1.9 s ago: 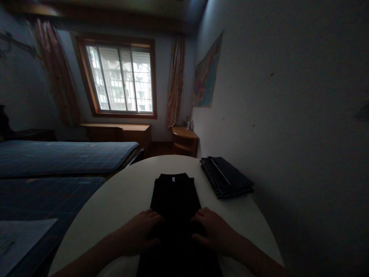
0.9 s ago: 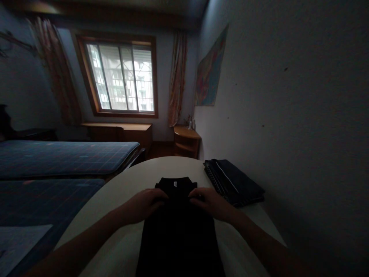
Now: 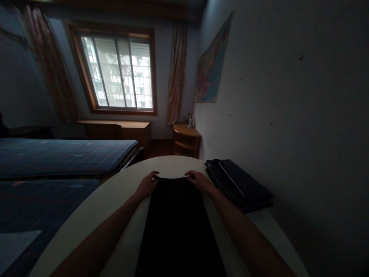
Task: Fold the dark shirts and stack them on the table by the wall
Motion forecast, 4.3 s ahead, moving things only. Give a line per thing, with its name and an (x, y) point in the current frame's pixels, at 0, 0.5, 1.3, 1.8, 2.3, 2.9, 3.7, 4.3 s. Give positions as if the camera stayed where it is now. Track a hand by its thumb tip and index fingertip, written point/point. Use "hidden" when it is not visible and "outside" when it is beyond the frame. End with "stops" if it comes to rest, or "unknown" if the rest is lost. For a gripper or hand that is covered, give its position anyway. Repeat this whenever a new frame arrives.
black shirt: (176, 223) (176, 228) (177, 230) (176, 225) (175, 236) (176, 232) (176, 230) (176, 273)
left hand: (157, 180)/(159, 173) (153, 191)/(155, 180) (161, 275)/(177, 243) (151, 273)/(159, 269) outside (163, 199)/(163, 184) (161, 188)/(160, 182) (139, 253)/(158, 242)
right hand: (188, 179)/(185, 176) (191, 194)/(191, 185) outside/(178, 244) outside/(178, 250) outside (186, 198)/(186, 184) (192, 186)/(191, 178) (212, 251)/(196, 237)

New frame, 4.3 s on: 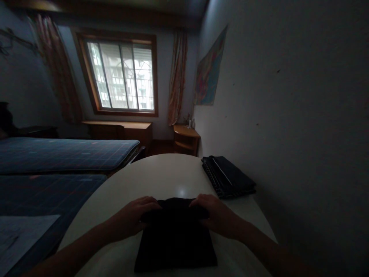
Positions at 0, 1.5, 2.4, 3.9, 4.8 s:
black shirt: (175, 232) (177, 236) (177, 241) (177, 230) (195, 230)
left hand: (148, 220)/(162, 213) (155, 267)/(160, 261) (159, 214)/(162, 211) (155, 242)/(159, 220) (170, 199)/(172, 195)
right hand: (203, 219)/(191, 210) (199, 271)/(203, 265) (194, 216)/(192, 210) (203, 199)/(206, 205) (203, 218)/(205, 210)

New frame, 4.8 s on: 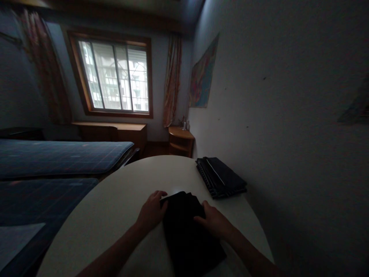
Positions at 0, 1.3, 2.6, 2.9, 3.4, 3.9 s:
black shirt: (189, 231) (216, 159) (221, 171) stops
left hand: (165, 201)/(167, 197) (161, 202)/(162, 194) (161, 203)/(163, 195) (160, 202)/(164, 198) (166, 209)/(166, 195) (165, 205)/(166, 194)
right hand: (197, 218)/(199, 210) (220, 150)/(217, 146) (203, 165)/(210, 161) (202, 166)/(203, 162) (177, 207)/(182, 193) (178, 205)/(182, 191)

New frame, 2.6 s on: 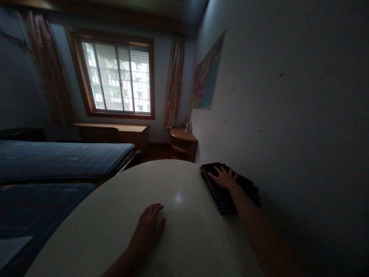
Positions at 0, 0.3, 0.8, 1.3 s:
left hand: (162, 218)/(164, 208) (161, 216)/(165, 211) (167, 226)/(167, 207) (167, 221)/(167, 207)
right hand: (209, 172)/(216, 167) (208, 174)/(209, 169) (180, 223)/(186, 204) (182, 220)/(185, 203)

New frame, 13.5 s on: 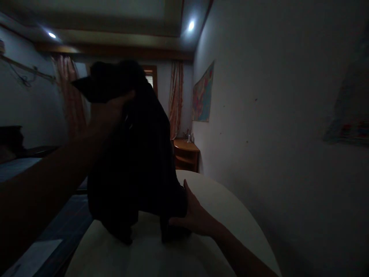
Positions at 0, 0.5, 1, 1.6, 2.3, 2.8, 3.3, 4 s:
black shirt: (115, 165) (129, 198) (144, 233) (126, 244) (118, 236) (135, 212) (136, 219) (121, 202)
navy shirt with white piping: (144, 150) (157, 182) (173, 220) (166, 225) (160, 216) (152, 193) (148, 199) (148, 185)
dark striped shirt: (131, 127) (147, 162) (163, 198) (144, 212) (137, 202) (133, 184) (132, 187) (134, 179)

